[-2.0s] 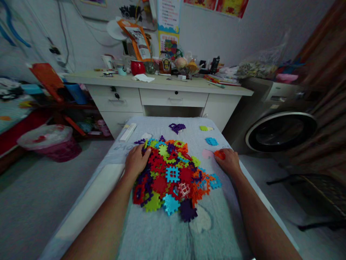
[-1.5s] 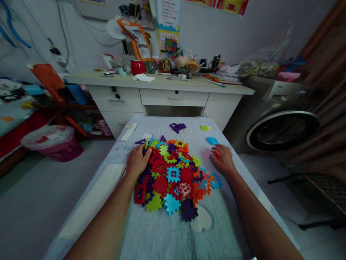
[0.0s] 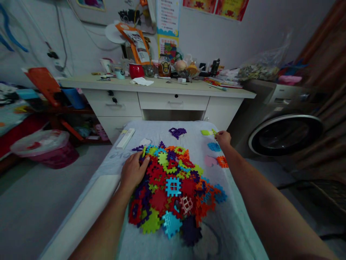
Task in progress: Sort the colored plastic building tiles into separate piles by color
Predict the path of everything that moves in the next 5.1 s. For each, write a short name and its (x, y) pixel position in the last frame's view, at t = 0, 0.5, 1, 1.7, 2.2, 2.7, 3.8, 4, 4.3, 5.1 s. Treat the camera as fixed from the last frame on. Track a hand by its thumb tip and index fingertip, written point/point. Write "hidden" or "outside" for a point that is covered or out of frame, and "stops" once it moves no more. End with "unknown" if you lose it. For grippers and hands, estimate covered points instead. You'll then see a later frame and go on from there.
orange open-frame tile: (185, 155) (185, 155) (185, 155) (185, 153) (197, 146) (227, 152) (222, 164) (222, 164) (224, 164) (228, 169)
right hand: (215, 135)/(216, 135) (211, 136)/(209, 133) unknown

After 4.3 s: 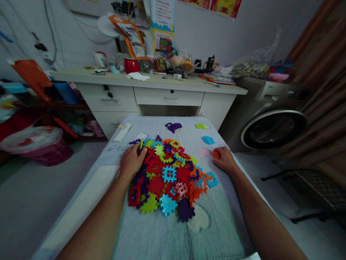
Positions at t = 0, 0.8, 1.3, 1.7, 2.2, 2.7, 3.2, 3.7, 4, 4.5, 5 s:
red window tile: hidden hidden (182, 153) (183, 153) (183, 153) (211, 149) (230, 175) stops
light blue window tile: (211, 180) (211, 180) (211, 180) (211, 180) (211, 180) (211, 180) (211, 180) (213, 180) (210, 175) (216, 151) (205, 138)
left hand: (145, 149)/(141, 145) (145, 149)/(141, 145) (145, 149)/(140, 145) (145, 149)/(141, 145) (145, 149)/(141, 145) (145, 149)/(141, 145) (145, 149)/(141, 145) (139, 147)/(139, 145) (137, 151)/(140, 145) (140, 149)/(141, 146) (135, 154)/(139, 145)
right hand: (215, 159)/(214, 152) (206, 143)/(209, 136) (203, 142)/(205, 134) (187, 159)/(182, 154) (185, 161)/(183, 154) (206, 156)/(206, 148) (225, 178)/(229, 169) (215, 188)/(207, 173) (213, 181)/(206, 168) (216, 156)/(213, 146) (206, 141)/(205, 135)

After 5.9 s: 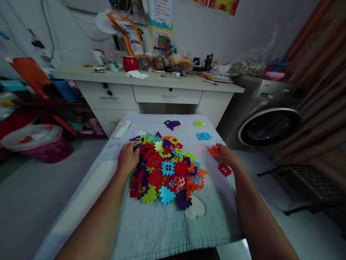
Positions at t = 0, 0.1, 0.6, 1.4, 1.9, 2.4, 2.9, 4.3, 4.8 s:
purple window tile: hidden hidden hidden (188, 162) (186, 161) (187, 150) (179, 127) (174, 124) (174, 124)
lime green open-frame tile: hidden hidden hidden hidden hidden (173, 140) (173, 140) (174, 140) (192, 125)
right hand: (214, 155)/(215, 145) (216, 154)/(216, 146) (220, 149)/(221, 143) (193, 166)/(186, 159) (190, 163)/(187, 163) (191, 147)/(190, 150) (183, 128)/(184, 128) (177, 145)/(175, 139) (195, 128)/(195, 127)

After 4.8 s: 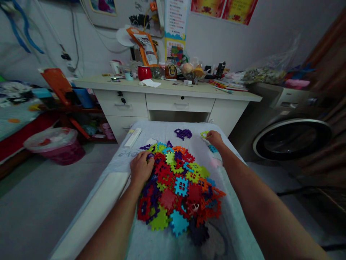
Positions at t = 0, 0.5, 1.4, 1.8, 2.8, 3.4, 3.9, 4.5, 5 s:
purple triangle tile: (169, 144) (169, 144) (169, 143) (172, 145) (189, 135) stops
orange triangle tile: hidden hidden hidden hidden (181, 150) (181, 150) (181, 150) (184, 149) (221, 157)
right hand: (208, 138)/(207, 137) (212, 136)/(209, 134) (171, 143)/(165, 141) (174, 145)/(170, 143) (196, 138)/(192, 135) (196, 141)/(193, 135) (191, 148)/(187, 145) (191, 154)/(189, 151) (229, 161)/(225, 159)

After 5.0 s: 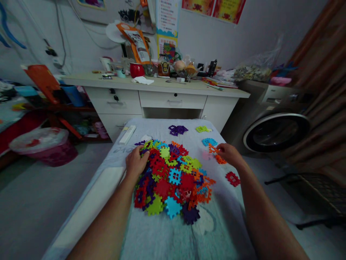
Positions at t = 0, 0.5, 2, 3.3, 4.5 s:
orange triangle tile: (212, 149) (221, 156) stops
lime green square tile: (187, 160) (187, 160) (189, 158) (202, 129) (203, 131)
left hand: (147, 152)/(144, 147) (147, 152)/(144, 147) (147, 152)/(144, 147) (147, 151)/(144, 147) (148, 143)/(146, 143)
right hand: (219, 153)/(216, 151) (226, 159)/(223, 155) (197, 159)/(194, 159) (206, 133)/(205, 129) (197, 161)/(194, 159)

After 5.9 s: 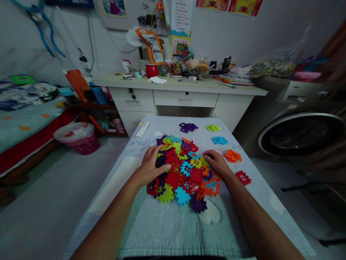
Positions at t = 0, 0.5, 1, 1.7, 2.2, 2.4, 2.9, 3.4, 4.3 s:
heap of mixed colored tiles: (180, 172) (179, 169) (178, 166) (177, 165) (175, 165) stops
left hand: (168, 165)/(163, 147) (174, 204)/(169, 161) (175, 190)/(171, 161) (174, 180)/(170, 161) (167, 168)/(168, 160) (168, 175)/(169, 162) (175, 191)/(178, 171) (177, 186)/(169, 181) (175, 181)/(174, 179)
right hand: (205, 156)/(203, 156) (204, 210)/(201, 166) (195, 200)/(196, 164) (190, 168)/(190, 159) (184, 150)/(186, 142) (187, 148)/(188, 141) (188, 156)/(186, 151) (183, 155)/(182, 150) (198, 151)/(197, 151)

